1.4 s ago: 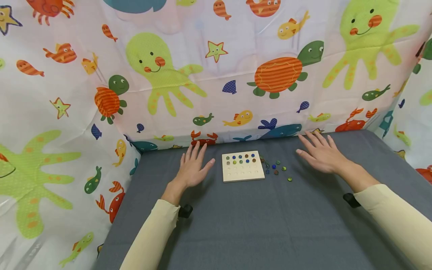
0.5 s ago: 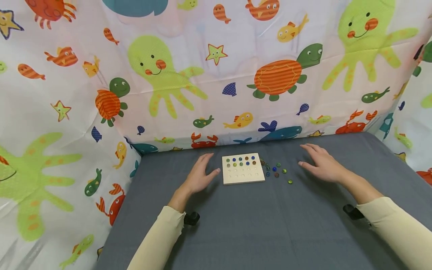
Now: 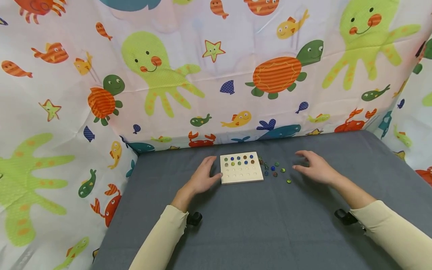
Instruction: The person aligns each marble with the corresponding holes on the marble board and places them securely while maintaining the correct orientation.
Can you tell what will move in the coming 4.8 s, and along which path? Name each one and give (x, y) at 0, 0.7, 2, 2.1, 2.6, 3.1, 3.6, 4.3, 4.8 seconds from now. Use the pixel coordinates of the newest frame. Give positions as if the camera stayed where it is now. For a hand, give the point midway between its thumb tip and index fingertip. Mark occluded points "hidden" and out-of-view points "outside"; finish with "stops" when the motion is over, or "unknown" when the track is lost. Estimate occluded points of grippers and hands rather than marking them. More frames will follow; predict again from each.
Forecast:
yellow-green glass marble: (289, 181) (289, 181) (289, 181) (289, 181) (288, 178) (287, 178) (284, 176) (277, 172) (271, 170)
right hand: (294, 159) (289, 170) (289, 178) (288, 178) (289, 177) (287, 178) (285, 176) (277, 173) (271, 171)

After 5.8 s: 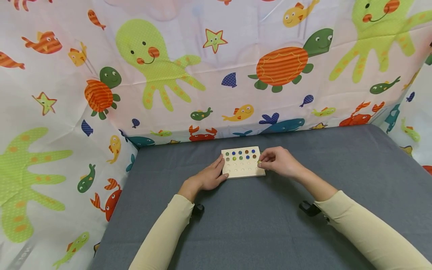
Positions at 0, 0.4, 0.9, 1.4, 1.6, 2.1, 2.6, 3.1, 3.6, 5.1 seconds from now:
yellow-green glass marble: (259, 164) (255, 162) (250, 162) (244, 161) (242, 161) (238, 162) (232, 164) (229, 165) stops
right hand: (259, 164) (255, 163) (251, 162) (245, 162) (243, 161) (239, 161) (233, 164) stops

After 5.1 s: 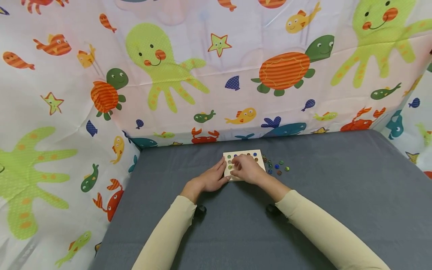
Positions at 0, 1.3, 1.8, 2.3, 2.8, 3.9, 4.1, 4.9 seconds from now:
right hand: (233, 168) (252, 168) (267, 170) (278, 171) (288, 169) stops

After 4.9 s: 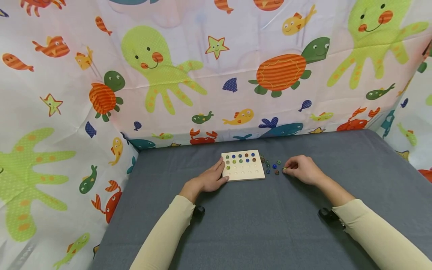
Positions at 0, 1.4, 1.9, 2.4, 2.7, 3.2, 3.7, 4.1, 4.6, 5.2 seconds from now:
yellow-green glass marble: (284, 170) (281, 169) (275, 168) (268, 167) (264, 167) (256, 166) (249, 164) (245, 165) (242, 164) (239, 164)
right hand: (284, 170) (280, 170) (275, 168) (268, 168) (264, 167) (257, 166) (250, 165) (245, 165) (243, 165) (240, 164)

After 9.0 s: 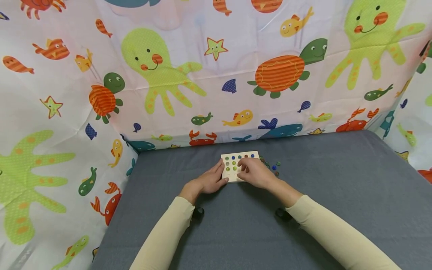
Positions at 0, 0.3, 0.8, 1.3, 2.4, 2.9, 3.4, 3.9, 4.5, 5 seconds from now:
right hand: (239, 170) (240, 171) (244, 172) (251, 174) (266, 175) (273, 175) (277, 174) stops

